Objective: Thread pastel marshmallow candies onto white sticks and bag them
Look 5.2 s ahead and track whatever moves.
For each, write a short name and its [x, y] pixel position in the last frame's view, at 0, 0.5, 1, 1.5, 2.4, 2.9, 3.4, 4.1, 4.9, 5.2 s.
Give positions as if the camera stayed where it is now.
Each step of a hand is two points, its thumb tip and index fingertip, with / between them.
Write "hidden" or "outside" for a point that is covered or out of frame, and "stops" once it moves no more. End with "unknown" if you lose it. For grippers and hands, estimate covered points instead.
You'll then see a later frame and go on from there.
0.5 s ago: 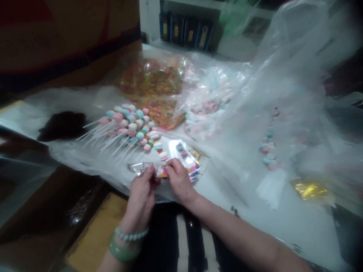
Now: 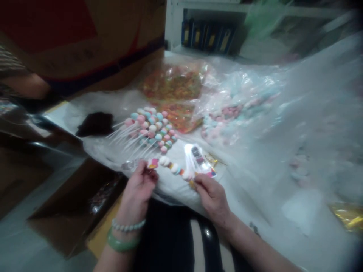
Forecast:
pastel marshmallow skewer: [176, 168] [174, 169] [174, 169] [173, 172] [176, 172] [174, 173] [173, 173] [171, 175] stops
clear printed candy sleeve: [140, 164] [142, 163] [139, 163] [139, 162] [143, 164] [143, 165] [148, 162] [156, 159] [152, 157] [152, 156]
left hand: [145, 161]/[146, 163] [148, 160]/[150, 163] [145, 159]/[146, 161] [145, 160]/[144, 162] [149, 162]/[148, 164] [149, 163]/[149, 165] [154, 159]/[155, 163] [161, 160]/[167, 161] [158, 160]/[163, 164] [160, 159]/[166, 164]
right hand: [198, 184]/[193, 186] [197, 183]/[191, 186] [199, 185]/[190, 187] [198, 184]/[190, 187] [202, 182]/[193, 184] [196, 185]/[191, 187] [196, 186]/[189, 190] [185, 198]/[185, 195] [185, 192]/[186, 190] [182, 192]/[184, 192]

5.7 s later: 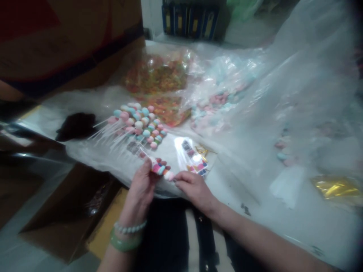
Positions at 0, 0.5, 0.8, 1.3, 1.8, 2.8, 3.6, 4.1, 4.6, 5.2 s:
pastel marshmallow skewer: [162, 171] [162, 171] [160, 173] [162, 171] [161, 172] [160, 171] [155, 168] [158, 161] [153, 160] [162, 152]
clear printed candy sleeve: [145, 156] [145, 157] [143, 160] [144, 159] [144, 160] [147, 162] [150, 165] [157, 160] [153, 160] [162, 152]
left hand: [149, 158]/[159, 161] [150, 160]/[159, 164] [151, 161]/[156, 157] [150, 158]/[154, 158] [147, 159]/[155, 161] [148, 156]/[153, 155] [149, 157]/[156, 157] [175, 169]/[172, 168] [167, 162]/[171, 169] [178, 170]/[177, 170]
right hand: [176, 184]/[174, 187] [177, 185]/[179, 183] [175, 187]/[174, 187] [177, 184]/[178, 184] [180, 182]/[175, 186] [175, 184]/[173, 185] [174, 185]/[172, 191] [180, 177]/[175, 165] [174, 179]/[170, 180] [180, 172]/[181, 170]

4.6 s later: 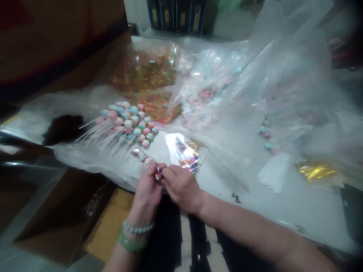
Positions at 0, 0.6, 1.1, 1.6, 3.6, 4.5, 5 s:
pastel marshmallow skewer: [143, 158] [151, 150] [168, 152] [165, 149] [166, 200] [149, 204] hidden
clear printed candy sleeve: [143, 158] [151, 150] [168, 152] [165, 149] [166, 200] [149, 204] hidden
left hand: [158, 160]/[162, 165] [168, 166]/[168, 167] [166, 164]/[165, 168] [166, 162]/[164, 168] [165, 188]/[154, 191] [151, 209]/[159, 210] unknown
right hand: [165, 175]/[161, 176] [170, 168]/[171, 166] [193, 145]/[190, 146] [214, 144]/[210, 146] [161, 200]/[165, 202] [154, 199]/[160, 200] [144, 181]/[147, 184]

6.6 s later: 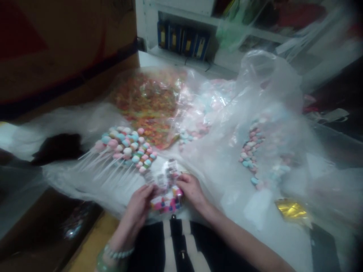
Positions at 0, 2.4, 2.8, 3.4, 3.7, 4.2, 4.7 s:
pastel marshmallow skewer: hidden [144, 164] [150, 175] [150, 181] [147, 186] [148, 182] [147, 187]
clear printed candy sleeve: [166, 189] [133, 186] [125, 181] [113, 174] [110, 176] [113, 176] [121, 177]
left hand: [157, 185]/[155, 187] [142, 180]/[141, 179] unknown
right hand: [175, 183]/[174, 185] [144, 195]/[146, 197] [168, 190]/[169, 197] [170, 195]/[172, 205] [172, 198]/[173, 209] [168, 196]/[167, 204] [171, 195]/[169, 204]

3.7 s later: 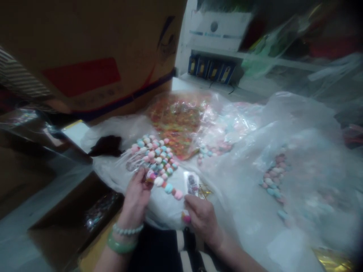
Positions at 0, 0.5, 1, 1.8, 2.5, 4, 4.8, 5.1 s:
clear printed candy sleeve: [143, 172] [144, 173] [151, 175] [156, 173] [162, 176] [154, 176] [151, 177] [149, 176]
left hand: [144, 168]/[145, 167] [146, 171]/[146, 171] [154, 169]/[153, 170] [161, 173]/[159, 173] [164, 174]/[168, 178] [156, 171]/[160, 174] [152, 171]/[158, 171] [150, 171]/[157, 172]
right hand: [190, 204]/[189, 215] [187, 201]/[185, 209] [189, 201]/[186, 210] [189, 197]/[184, 201] [180, 203]/[180, 204] [176, 199]/[177, 203] [179, 202]/[180, 201] [181, 201]/[180, 201]

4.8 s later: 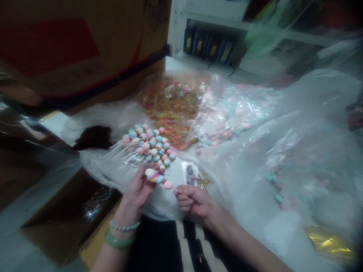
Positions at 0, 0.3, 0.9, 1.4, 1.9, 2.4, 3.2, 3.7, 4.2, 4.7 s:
left hand: [146, 164]/[153, 164] [144, 164]/[151, 165] [149, 165]/[153, 166] [150, 165]/[153, 167] [149, 166]/[150, 167] [149, 167]/[154, 167] [143, 165]/[147, 164] [140, 166]/[142, 167] [150, 165]/[151, 165] [148, 166]/[155, 169]
right hand: [177, 195]/[178, 194] [178, 194]/[178, 194] [179, 193]/[176, 199] [171, 198]/[174, 200] [181, 190]/[178, 197] [173, 195]/[174, 198] [174, 193]/[174, 192] [173, 194]/[174, 193] [180, 197]/[181, 196] [173, 202]/[175, 204]

